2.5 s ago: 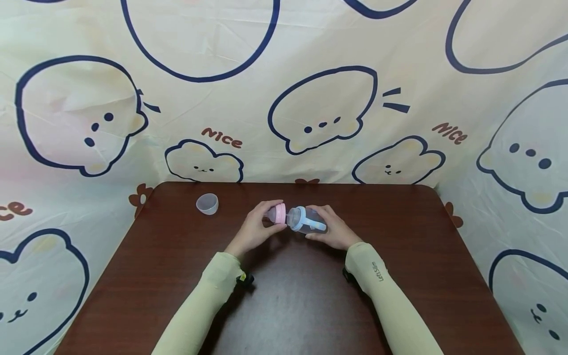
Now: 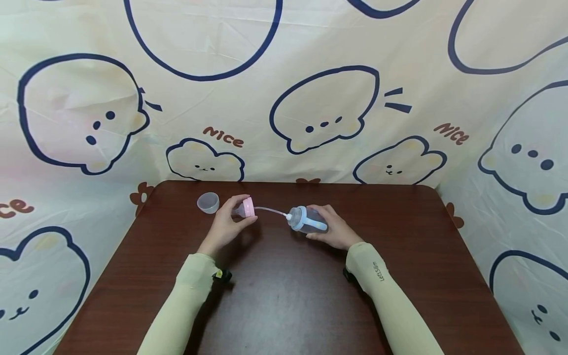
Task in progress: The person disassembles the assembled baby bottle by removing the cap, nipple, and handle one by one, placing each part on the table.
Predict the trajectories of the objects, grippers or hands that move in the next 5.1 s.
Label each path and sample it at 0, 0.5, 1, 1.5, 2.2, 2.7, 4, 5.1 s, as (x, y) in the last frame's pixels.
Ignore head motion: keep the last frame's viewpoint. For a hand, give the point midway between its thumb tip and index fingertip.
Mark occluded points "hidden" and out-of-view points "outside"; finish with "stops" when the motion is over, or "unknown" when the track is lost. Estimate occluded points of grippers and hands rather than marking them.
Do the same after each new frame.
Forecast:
pink nipple collar with straw: (247, 208) (245, 209) (240, 212) (233, 217) (224, 217) (220, 218) stops
left hand: (247, 208) (244, 209) (240, 211) (233, 215) (223, 217) (218, 216) (212, 219) (228, 213)

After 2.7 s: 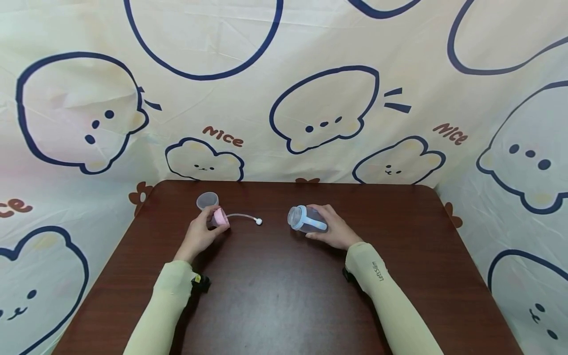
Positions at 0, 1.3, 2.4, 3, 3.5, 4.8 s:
left hand: (218, 216) (211, 219) (228, 213) (264, 216) (293, 219) (300, 215)

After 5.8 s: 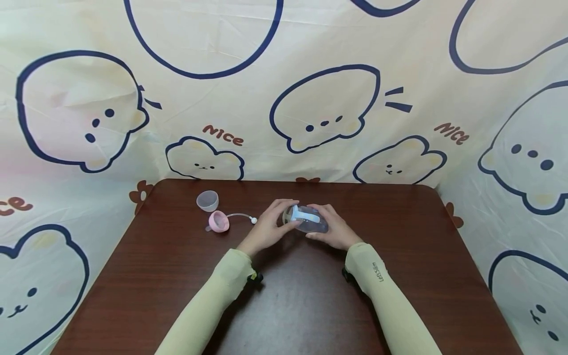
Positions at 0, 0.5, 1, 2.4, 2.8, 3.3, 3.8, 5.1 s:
blue and yellow handle ring: (295, 215) (288, 213) (282, 210) (250, 204) (230, 201) (210, 200) (195, 199) (182, 217)
left hand: (294, 212) (287, 211) (280, 208) (248, 203) (228, 201) (208, 197) (192, 196) (178, 217)

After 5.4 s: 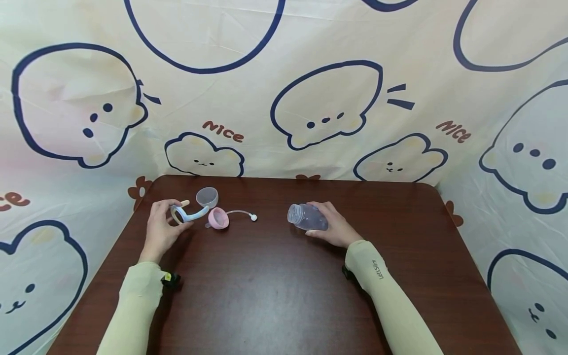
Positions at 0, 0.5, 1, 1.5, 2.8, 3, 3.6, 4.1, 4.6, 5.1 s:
left hand: (179, 214) (182, 215) (184, 217) (185, 218) (182, 213) (186, 210) (231, 201) (277, 211) (292, 216) (293, 212)

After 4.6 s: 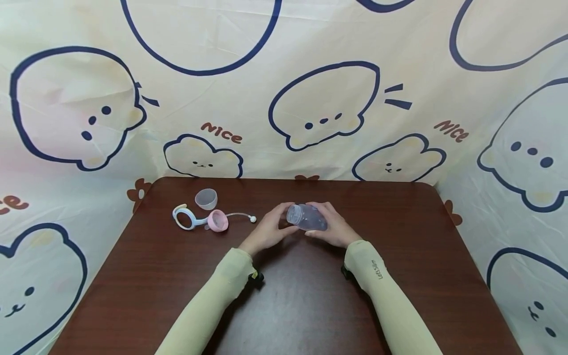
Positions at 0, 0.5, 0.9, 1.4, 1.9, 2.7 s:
clear baby bottle body: (307, 217) (307, 216) (302, 213) (294, 210) (283, 208) (275, 208)
left hand: (291, 216) (292, 213) (290, 209) (286, 201) (278, 196) (270, 198)
right hand: (300, 218) (300, 217) (295, 214) (286, 211) (276, 209) (268, 210)

